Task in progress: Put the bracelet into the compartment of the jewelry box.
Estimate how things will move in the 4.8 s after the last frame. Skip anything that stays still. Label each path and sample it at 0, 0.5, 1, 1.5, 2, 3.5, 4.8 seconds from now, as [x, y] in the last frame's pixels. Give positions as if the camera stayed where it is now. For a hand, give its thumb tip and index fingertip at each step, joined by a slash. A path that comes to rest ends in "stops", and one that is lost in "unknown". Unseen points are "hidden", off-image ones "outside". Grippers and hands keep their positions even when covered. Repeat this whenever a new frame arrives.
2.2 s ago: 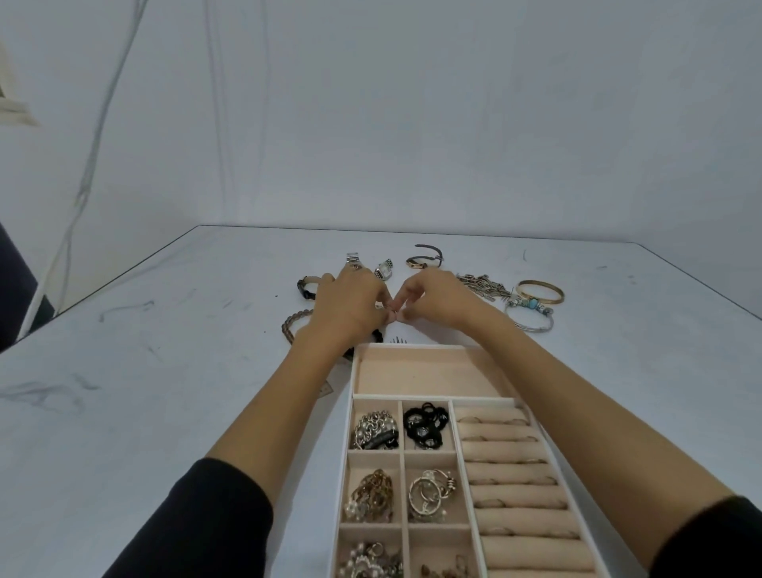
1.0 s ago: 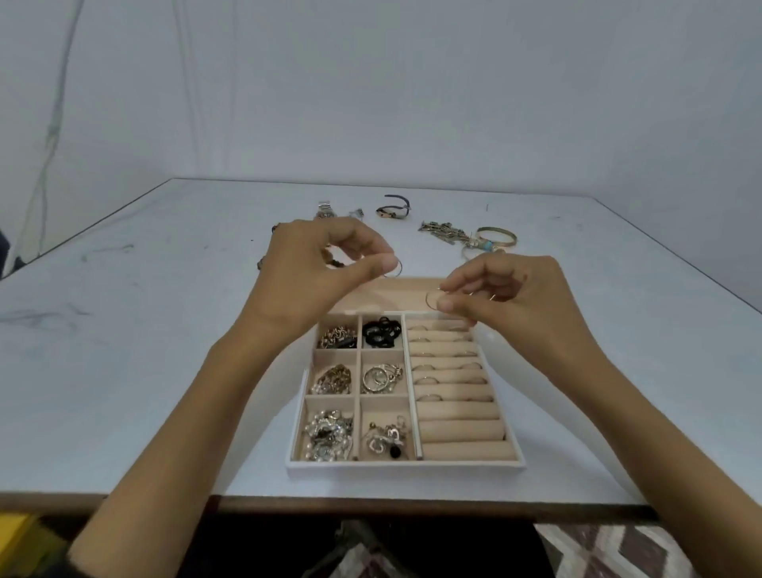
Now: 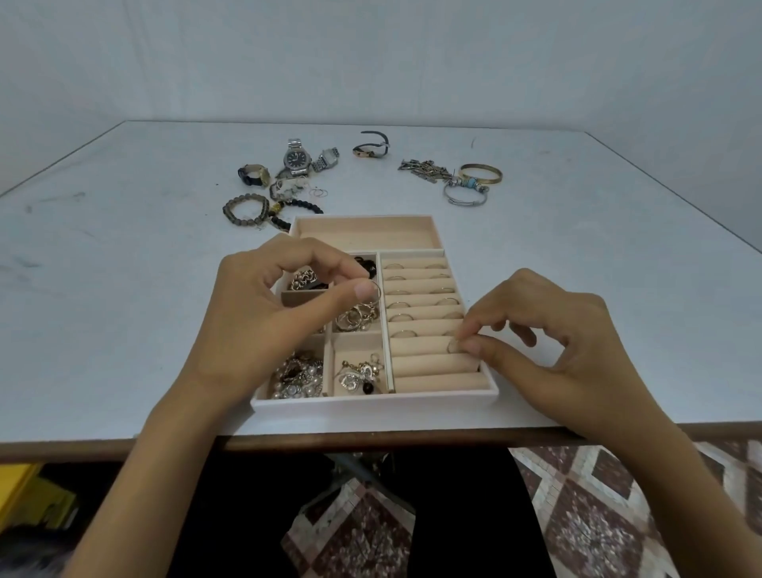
thin metal ring: [370, 292] [372, 299] [383, 309] [408, 347] stops
left hand: [378, 282]/[370, 274] [374, 289]/[370, 281] [393, 310]/[385, 302] [425, 339]/[415, 336] [423, 346]/[420, 345] [324, 173]/[327, 178] [302, 190]/[303, 188]
right hand: [460, 337]/[459, 339] [483, 331]/[459, 343] [482, 300]/[490, 259] [479, 298]/[490, 258] [478, 296]/[489, 257] [357, 189]/[356, 187] [330, 197]/[331, 192]

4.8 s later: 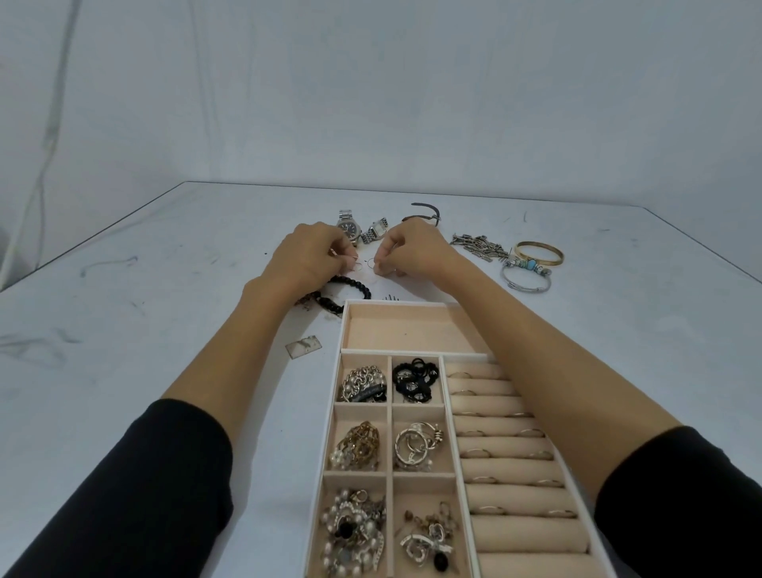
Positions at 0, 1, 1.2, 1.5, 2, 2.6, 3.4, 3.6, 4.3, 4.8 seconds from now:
thin metal ring: [371, 265] [371, 265] [373, 267] [392, 262] [478, 326] [566, 516] [564, 537] stops
thin metal ring: hidden hidden hidden [373, 231] [437, 294] [453, 408] [451, 419] [452, 421] [496, 524] [494, 529]
left hand: [351, 264]/[353, 263] [360, 261]/[355, 263] [361, 251]/[360, 257] [373, 220]/[371, 224] [441, 293]/[441, 293] [470, 425]/[464, 417] [467, 434]/[464, 428] [466, 435]/[464, 429] [546, 562]/[524, 543] [546, 570]/[525, 557]
right hand: [380, 272]/[381, 267] [380, 274]/[378, 269] [383, 273]/[379, 270] [396, 268]/[399, 265] [488, 339]/[501, 324] [601, 532]/[587, 519] [594, 533]/[567, 546] [600, 532]/[569, 552] [570, 435]/[566, 369] [570, 432]/[566, 366]

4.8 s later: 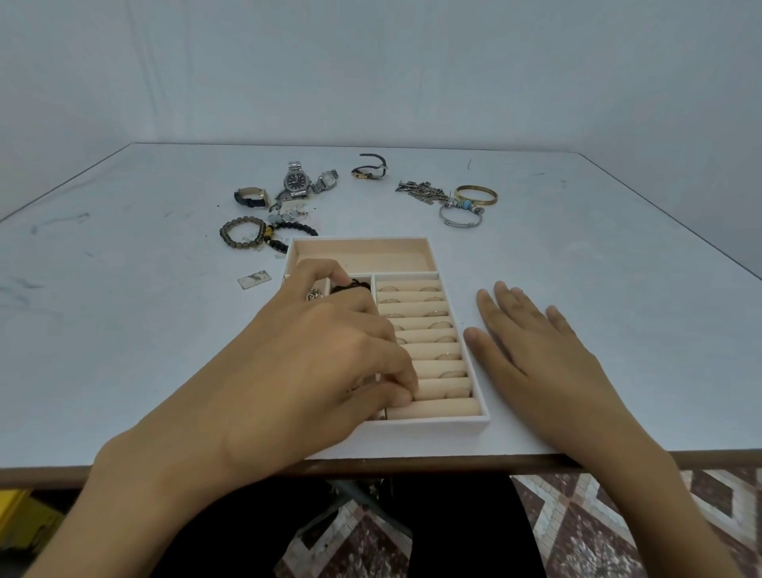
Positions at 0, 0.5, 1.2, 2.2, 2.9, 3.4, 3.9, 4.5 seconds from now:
silver fan-shaped earring: hidden hidden hidden [446, 194] [429, 170] [361, 179] [290, 302] [292, 336]
silver fan-shaped earring: hidden hidden hidden hidden [339, 230] [327, 193] [311, 197] [309, 200]
left hand: [423, 393]/[418, 397] [420, 402]/[413, 408] [320, 173]/[326, 173] [337, 238]/[347, 231] [339, 227]/[340, 219] [324, 183]/[333, 181] [305, 186]/[304, 183] [302, 187]/[303, 185]
right hand: [473, 323]/[479, 278] [472, 325]/[479, 277] [461, 214]/[459, 219] [461, 177]/[452, 180] [441, 162]/[432, 164] [371, 177]/[367, 169] [292, 295]/[283, 279] [289, 325]/[274, 319]

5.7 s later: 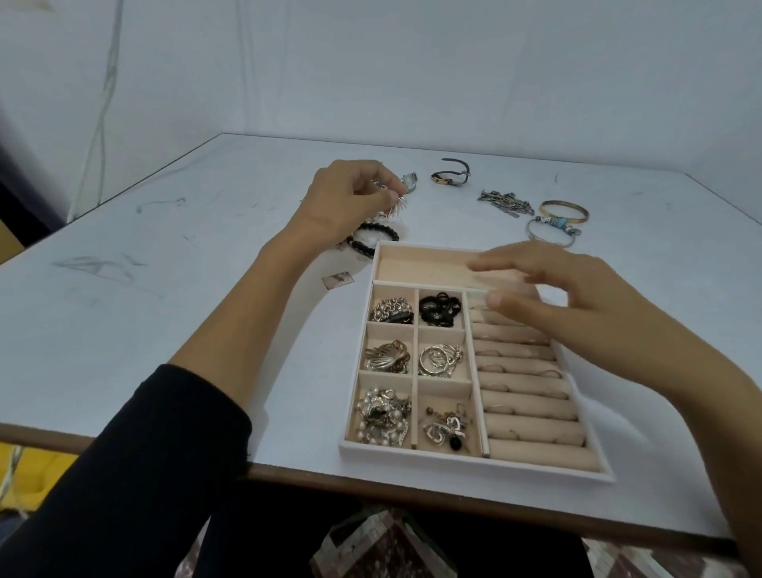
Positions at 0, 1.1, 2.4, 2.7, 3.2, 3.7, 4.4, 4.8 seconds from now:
silver fan-shaped earring: [391, 203] [406, 325] [390, 416] [385, 410] stops
black bead bracelet with gold charm: [373, 240] [373, 240] [373, 240] [373, 240] [372, 243] [385, 208] [335, 144] [326, 141]
left hand: [393, 194]/[399, 192] [403, 322]/[409, 312] [421, 421]/[413, 423] [391, 227]/[384, 243] [383, 227]/[392, 217] [386, 170]/[389, 173] [324, 95]/[333, 96] [311, 86]/[319, 91]
right hand: [489, 294]/[466, 266] [572, 353]/[541, 298] [574, 355]/[544, 299] [575, 353]/[542, 298] [598, 343]/[552, 288] [590, 333]/[529, 299] [337, 216]/[342, 214] [338, 203]/[361, 202]

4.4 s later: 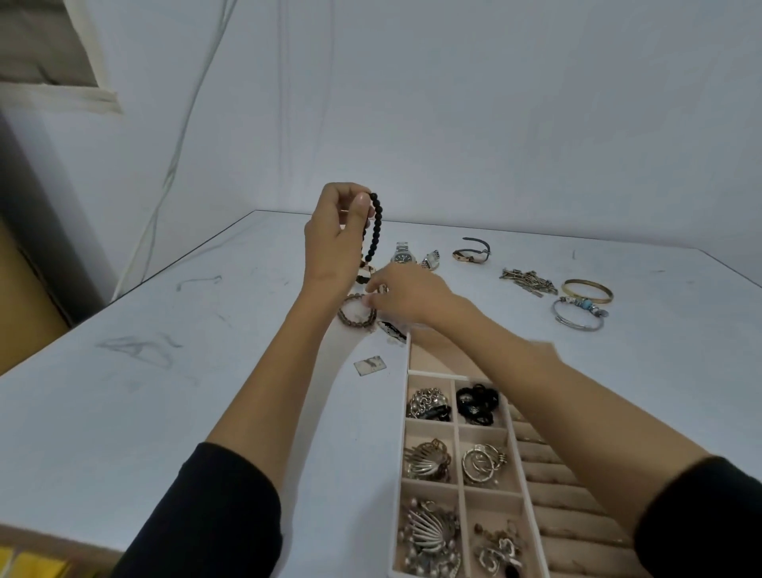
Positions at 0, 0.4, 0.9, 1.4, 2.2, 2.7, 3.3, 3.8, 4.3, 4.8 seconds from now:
black bead bracelet with gold charm: [368, 236] [359, 234] [374, 232] [388, 244] [387, 257] [390, 260] [391, 263] [392, 265] [393, 268] [395, 274]
brown bead bracelet: [357, 311] [358, 306] [465, 289] [504, 419] [504, 523] [505, 539] [504, 542] [501, 556] [495, 551] [497, 550]
left hand: [360, 196]/[368, 197] [350, 189]/[357, 193] [365, 184]/[373, 190] [384, 197]/[391, 204] [384, 211]/[392, 220] [391, 214]/[396, 224] [396, 217]/[402, 228] [398, 223]/[401, 230] [400, 227]/[402, 234] [402, 231]/[413, 232]
right hand: [364, 297]/[367, 293] [366, 285]/[389, 286] [464, 250]/[470, 255] [489, 374]/[484, 367] [506, 475]/[465, 461] [510, 482]/[486, 500] [508, 503]/[491, 493] [510, 554]/[486, 564] [486, 570]/[453, 534] [612, 433]/[579, 390]

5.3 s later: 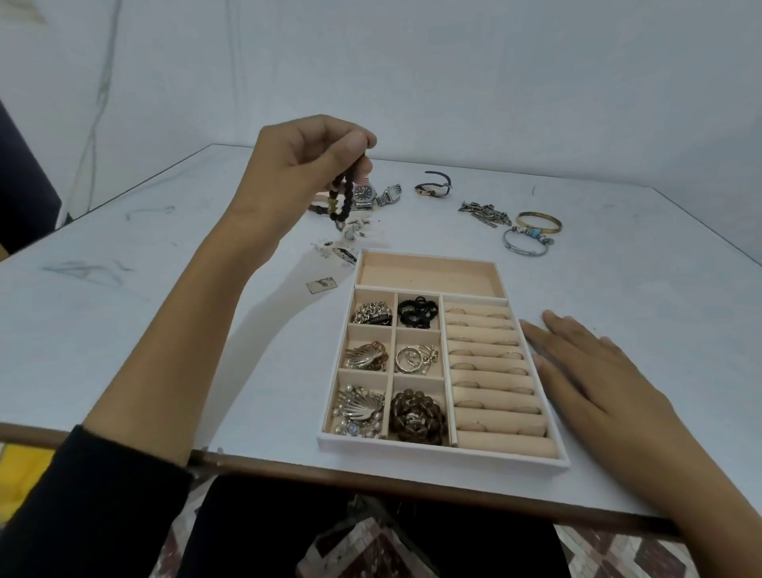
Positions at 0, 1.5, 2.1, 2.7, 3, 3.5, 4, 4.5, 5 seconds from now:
black bead bracelet with gold charm: [342, 192] [357, 391] [356, 403] [358, 405] [357, 405] [355, 404] [355, 410] stops
left hand: [361, 141]/[373, 148] [390, 336]/[395, 340] [395, 400]/[384, 378] [378, 417]/[384, 389] [369, 430]/[372, 397] [371, 416]/[378, 382] [332, 300]/[342, 279] [349, 234]/[356, 232] [341, 231]/[350, 223]
right hand: [550, 362]/[513, 311] [541, 360]/[513, 312] [542, 361]/[514, 312] [542, 361]/[514, 312] [541, 361]/[513, 313] [542, 360]/[513, 313] [543, 361]/[512, 313] [505, 297]/[488, 291] [504, 242]/[496, 237]

